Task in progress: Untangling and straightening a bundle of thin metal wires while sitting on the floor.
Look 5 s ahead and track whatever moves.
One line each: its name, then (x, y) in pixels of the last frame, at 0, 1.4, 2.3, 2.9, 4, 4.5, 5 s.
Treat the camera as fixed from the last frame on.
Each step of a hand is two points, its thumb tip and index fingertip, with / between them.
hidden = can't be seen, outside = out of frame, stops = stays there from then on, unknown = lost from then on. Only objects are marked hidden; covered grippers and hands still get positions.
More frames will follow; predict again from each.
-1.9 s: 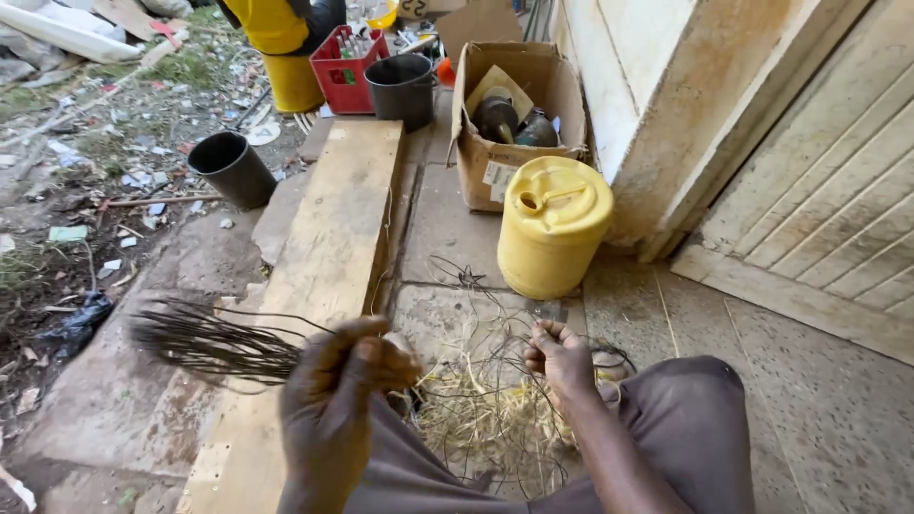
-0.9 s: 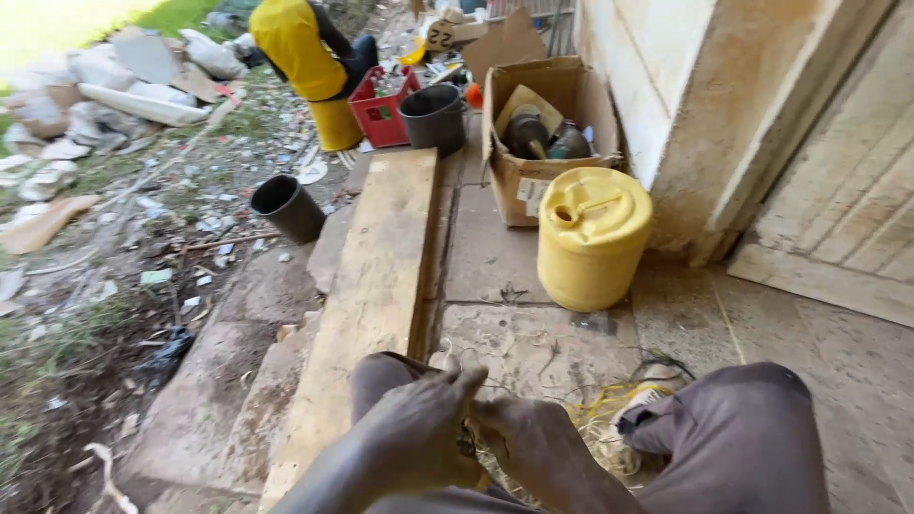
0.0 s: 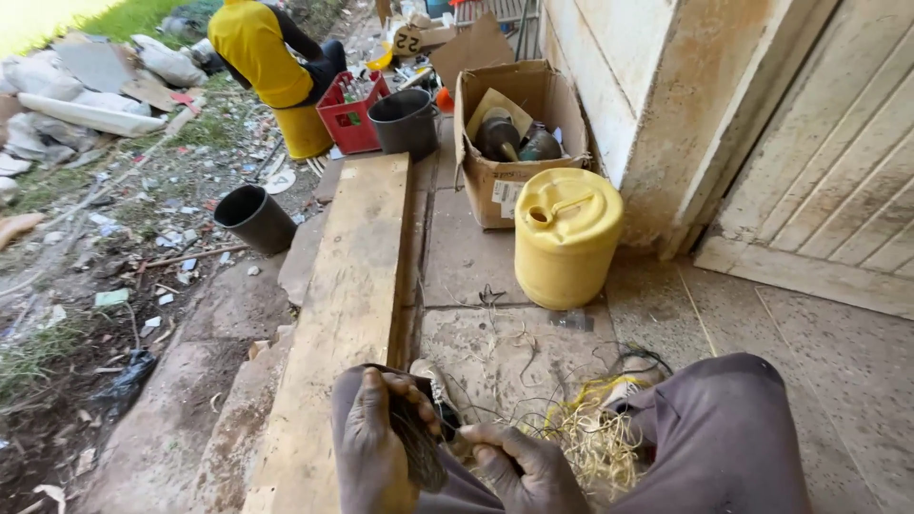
coiled bundle of dark wire: (414, 435) (421, 440) (439, 429) (437, 447) (428, 423) (454, 445) (414, 425)
tangle of pale yellow and dark wires: (593, 445) (599, 424) (607, 434) (565, 407) (581, 439) (577, 424) (534, 386)
left hand: (369, 374)/(403, 389) (438, 417)/(449, 401) (417, 409)/(409, 374) (451, 424)/(459, 393) (369, 377)/(397, 386) (485, 467)/(482, 432) (437, 414)/(433, 386)
right hand: (479, 462)/(463, 439) (509, 427)/(495, 417) (475, 453)/(473, 414) (491, 425)/(480, 439) (478, 470)/(466, 440) (545, 433)/(503, 400) (533, 412)/(513, 397)

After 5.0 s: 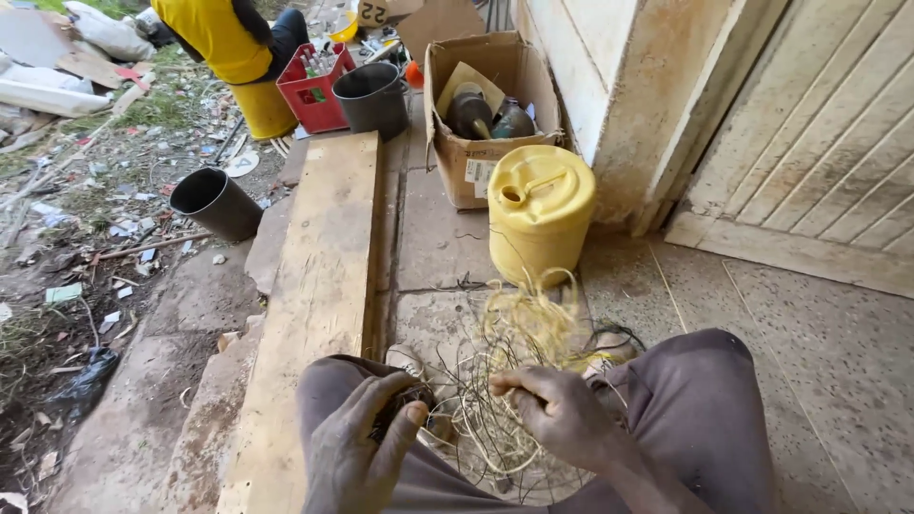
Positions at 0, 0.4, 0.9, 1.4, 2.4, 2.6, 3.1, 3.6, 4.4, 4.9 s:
coiled bundle of dark wire: (393, 421) (329, 429) (338, 463) (385, 470) (475, 446) (472, 437) (503, 452) (537, 477) (609, 467) (581, 465)
tangle of pale yellow and dark wires: (514, 371) (490, 316) (487, 358) (491, 336) (483, 340) (488, 338) (505, 352) (507, 343) (503, 338) (500, 345)
left hand: (416, 409)/(411, 379) (346, 432)/(350, 398) (344, 462)/(356, 428) (403, 461)/(412, 430) (507, 451)/(483, 415) (504, 429)/(477, 401) (499, 474)/(493, 435) (501, 393)/(434, 347) (474, 361)/(458, 358) (479, 378)/(466, 327)
right hand: (514, 398)/(494, 384) (534, 347)/(541, 317) (520, 331)/(533, 339) (523, 334)/(544, 352) (507, 356)/(527, 351) (516, 364)/(526, 347) (497, 429)/(511, 399) (525, 423)/(506, 397) (574, 410)/(551, 400) (538, 406)/(526, 389)

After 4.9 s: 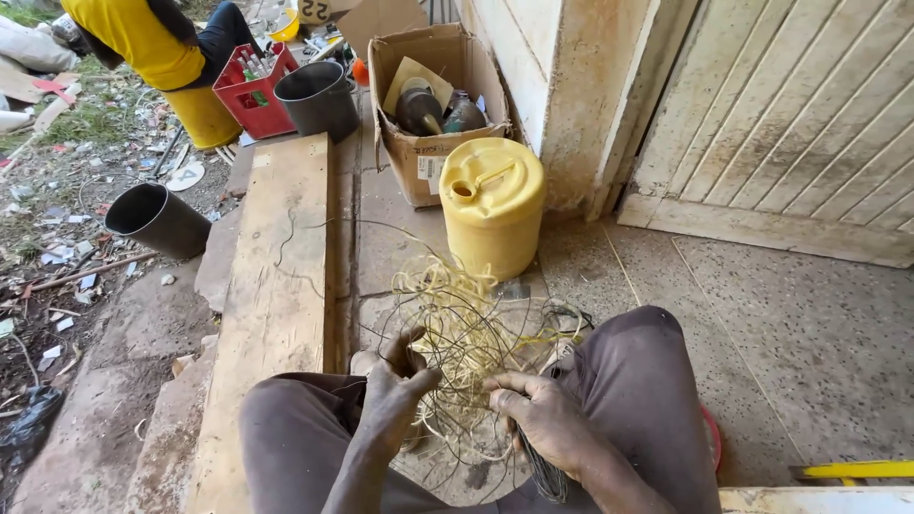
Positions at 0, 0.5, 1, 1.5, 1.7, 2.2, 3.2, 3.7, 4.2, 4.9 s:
coiled bundle of dark wire: (543, 454) (542, 440) (509, 447) (509, 428) (509, 421) (483, 425) (497, 399) (474, 398) (475, 417) (473, 413)
tangle of pale yellow and dark wires: (457, 343) (462, 361) (453, 348) (449, 348) (443, 346) (428, 333) (450, 321) (466, 308) (479, 324) (475, 334)
left hand: (438, 378)/(423, 327) (456, 400)/(427, 394) (437, 383)/(417, 347) (436, 403)/(407, 350) (437, 408)/(401, 358) (419, 419)/(423, 390) (436, 439)/(415, 373) (486, 422)/(440, 403) (461, 405)/(443, 410) (461, 390)/(444, 404)
right hand: (497, 401)/(486, 384) (505, 388)/(489, 372) (468, 409)/(452, 379) (453, 382)/(451, 382) (452, 385)/(436, 374) (432, 382)/(422, 381) (460, 365)/(461, 379) (469, 362)/(454, 362) (466, 371)/(448, 372) (460, 385)/(487, 358)

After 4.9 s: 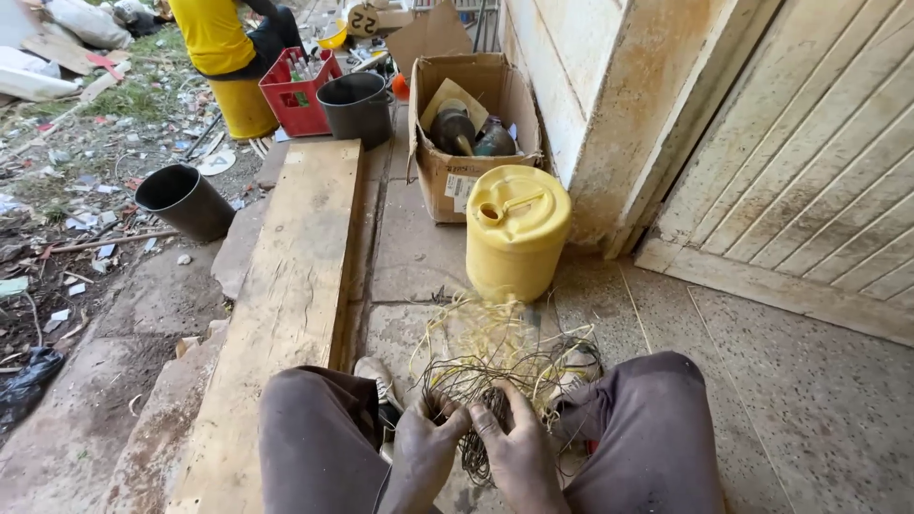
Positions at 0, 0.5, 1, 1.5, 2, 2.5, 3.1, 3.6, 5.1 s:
coiled bundle of dark wire: (483, 435) (496, 467) (505, 442) (490, 421) (490, 419) (395, 401) (367, 380) (364, 389) (405, 472)
tangle of pale yellow and dark wires: (493, 357) (472, 360) (472, 358) (453, 364) (458, 380) (452, 373) (474, 410) (474, 410) (476, 462)
left hand: (473, 411)/(455, 422) (443, 395)/(437, 401) (451, 414)/(441, 409) (461, 446)/(472, 415) (442, 418)/(477, 395) (391, 406)/(399, 377) (365, 405)/(381, 349) (324, 417)/(351, 345) (450, 490)/(431, 417)
right hand: (475, 405)/(501, 382) (476, 465)/(507, 421) (498, 456)/(515, 415) (480, 406)/(476, 389) (503, 391)/(476, 403) (487, 384)/(505, 343) (434, 387)/(386, 393) (424, 421)/(416, 456) (464, 408)/(459, 408)

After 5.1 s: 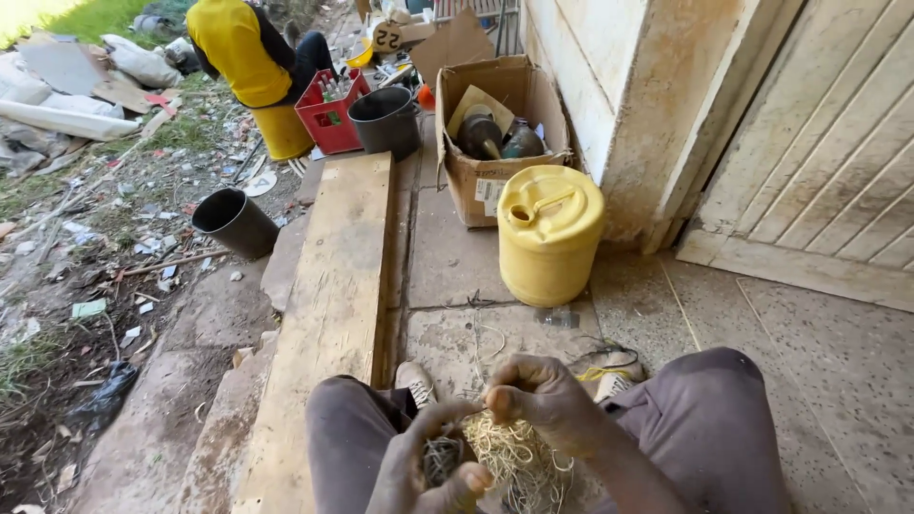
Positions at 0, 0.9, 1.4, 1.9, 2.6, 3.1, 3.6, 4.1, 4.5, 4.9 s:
coiled bundle of dark wire: (441, 463) (297, 398) (421, 461) (424, 474) (400, 391) (331, 335) (441, 424) (348, 455) (353, 441) (374, 405)
tangle of pale yellow and dark wires: (511, 454) (506, 439) (506, 439) (507, 468) (506, 449) (506, 449) (552, 479) (518, 466) (512, 420) (522, 371)
left hand: (485, 479)/(465, 409) (227, 372)/(277, 358) (418, 428)/(425, 440) (432, 462)/(446, 450) (348, 350)/(387, 344) (257, 301)/(300, 296) (428, 417)/(447, 392) (375, 446)/(376, 432) (382, 439)/(373, 422) (403, 401)/(389, 396)
right hand: (497, 401)/(491, 401) (430, 499)/(428, 496) (437, 495)/(443, 491) (460, 436)/(455, 429) (432, 403)/(417, 430) (433, 423)/(431, 460) (473, 440)/(471, 439) (505, 419)/(491, 412) (540, 377)/(532, 367) (498, 407)/(509, 364)

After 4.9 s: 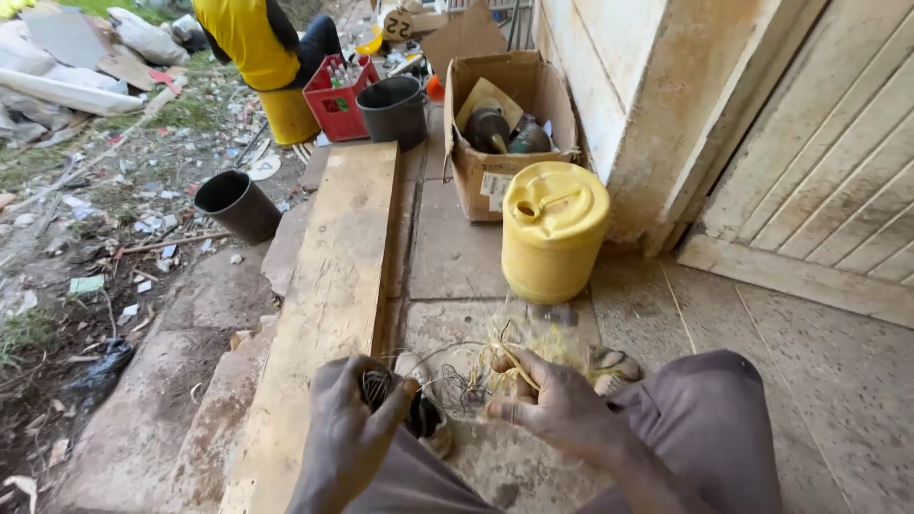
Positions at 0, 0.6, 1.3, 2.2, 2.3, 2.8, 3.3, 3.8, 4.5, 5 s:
coiled bundle of dark wire: (378, 393) (416, 410) (442, 346) (378, 351) (383, 355) (404, 445) (375, 406) (421, 392) (412, 452) (367, 430)
tangle of pale yellow and dark wires: (528, 368) (502, 403) (523, 412) (504, 445) (501, 442) (500, 439) (515, 448) (516, 439) (514, 489) (477, 456)
left hand: (407, 391)/(394, 385) (446, 406)/(425, 390) (470, 339)/(435, 333) (411, 338)/(394, 349) (419, 351)/(403, 363) (419, 429)/(435, 430) (343, 353)/(355, 351) (442, 371)/(439, 369) (445, 475)/(448, 442) (400, 430)/(406, 382)
right hand: (501, 403)/(513, 363) (520, 386)/(509, 371) (484, 487)/(489, 490) (531, 362)/(521, 335) (511, 360)/(501, 353) (486, 375)/(477, 378) (457, 459)/(438, 487) (458, 476)/(447, 467) (531, 464)/(514, 427) (503, 432)/(498, 435)

